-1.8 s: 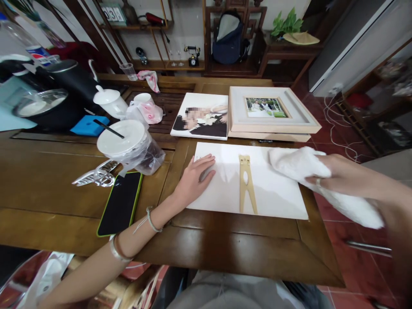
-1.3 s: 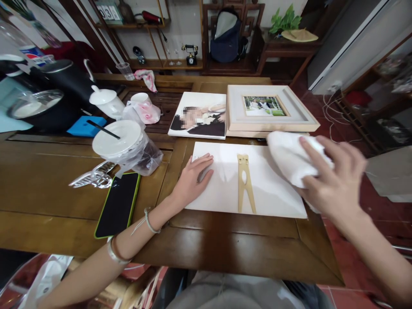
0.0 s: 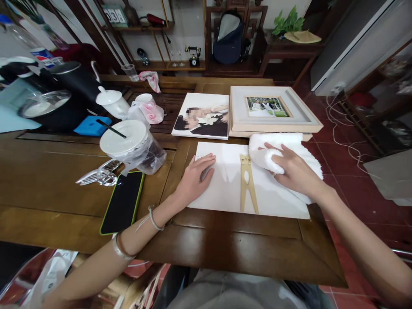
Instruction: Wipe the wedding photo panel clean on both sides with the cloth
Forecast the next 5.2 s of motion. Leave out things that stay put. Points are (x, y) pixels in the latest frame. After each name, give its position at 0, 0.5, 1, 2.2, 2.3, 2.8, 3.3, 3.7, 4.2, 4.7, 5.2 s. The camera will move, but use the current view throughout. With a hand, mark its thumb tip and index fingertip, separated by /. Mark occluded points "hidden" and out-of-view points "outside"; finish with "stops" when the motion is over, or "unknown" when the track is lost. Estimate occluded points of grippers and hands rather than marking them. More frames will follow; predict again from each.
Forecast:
white fluffy cloth: (278, 156) (293, 194) (295, 184) (279, 183) (271, 175) (268, 168) (279, 204) (253, 156) (257, 191) (255, 171) (252, 180)
right hand: (277, 171)/(269, 170) (311, 234)/(287, 230) (309, 199)/(306, 201) (293, 210)/(276, 201) (287, 197)/(270, 191) (272, 192)/(260, 190) (310, 235)/(291, 233) (256, 174)/(240, 166) (270, 233)/(244, 230) (268, 183)/(252, 181) (253, 206)/(232, 201)

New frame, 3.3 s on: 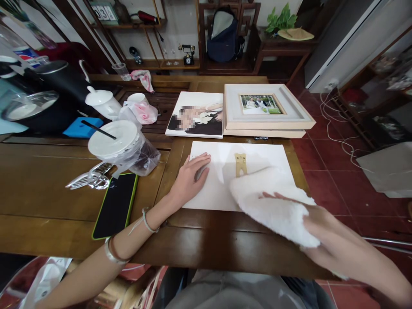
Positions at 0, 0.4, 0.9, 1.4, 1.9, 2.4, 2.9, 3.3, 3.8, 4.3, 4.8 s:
white fluffy cloth: (274, 202) (248, 155) (251, 190) (249, 169) (247, 178) (244, 167) (241, 158) (241, 202) (242, 159) (225, 183) (267, 169)
left hand: (207, 169)/(214, 161) (207, 169)/(214, 161) (207, 169)/(214, 161) (207, 169)/(214, 161) (205, 166)/(211, 157) (202, 164)/(207, 151) (202, 163)/(206, 152) (203, 163)/(206, 152) (203, 162)/(206, 152) (195, 156)/(202, 148) (204, 167)/(209, 157)
right hand: (304, 231)/(285, 230) (251, 173)/(235, 165) (265, 231)/(239, 229) (262, 181)/(247, 179) (248, 204)/(227, 200) unknown

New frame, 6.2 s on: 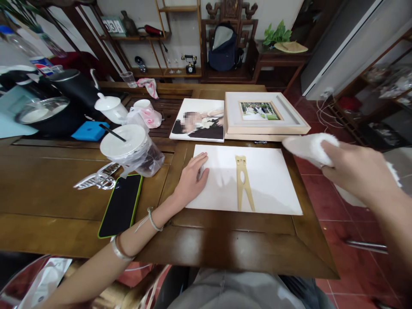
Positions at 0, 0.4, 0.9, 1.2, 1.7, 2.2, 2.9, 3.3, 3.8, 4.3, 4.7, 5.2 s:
white fluffy cloth: (262, 155) (278, 156) (283, 180) (291, 210) (269, 158) (280, 196) (266, 158) (266, 182) (267, 175) (252, 159) (259, 207) (260, 164)

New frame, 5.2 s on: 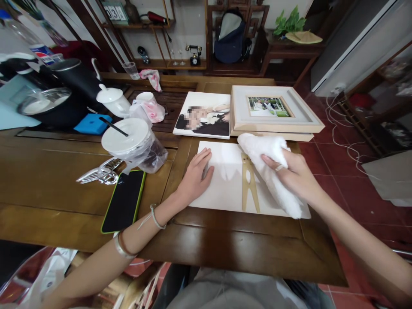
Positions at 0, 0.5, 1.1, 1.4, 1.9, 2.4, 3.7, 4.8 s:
white fluffy cloth: (270, 165) (254, 171) (274, 188) (254, 154) (251, 197) (252, 164) (248, 159) hidden
right hand: (263, 160)/(270, 168) (257, 201)/(239, 196) (275, 195)/(286, 203) (252, 168)/(247, 167) (264, 232)/(238, 229) (263, 178)/(254, 176) (250, 173)/(243, 171) unknown

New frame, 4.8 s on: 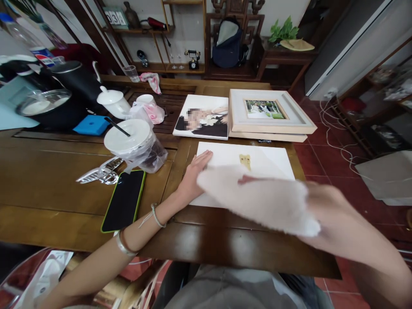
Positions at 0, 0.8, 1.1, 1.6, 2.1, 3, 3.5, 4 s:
white fluffy cloth: hidden (244, 151) (290, 160) (300, 150) (282, 165) (269, 156) (278, 181) (303, 191)

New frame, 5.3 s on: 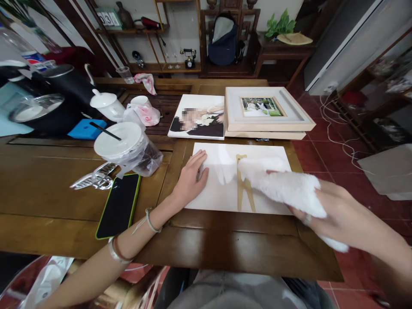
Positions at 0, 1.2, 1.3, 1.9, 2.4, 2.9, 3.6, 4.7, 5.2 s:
white fluffy cloth: (288, 189) (283, 195) (282, 180) (261, 184) (271, 182) (250, 164) (268, 195) (258, 220) (239, 157)
right hand: (295, 205)/(296, 207) (294, 209)/(285, 208) (288, 192)/(280, 193) (266, 217)/(252, 213) (282, 196)/(282, 202) (239, 190)/(230, 181) (286, 214)/(282, 222) (284, 235)/(282, 240) (236, 174)/(228, 169)

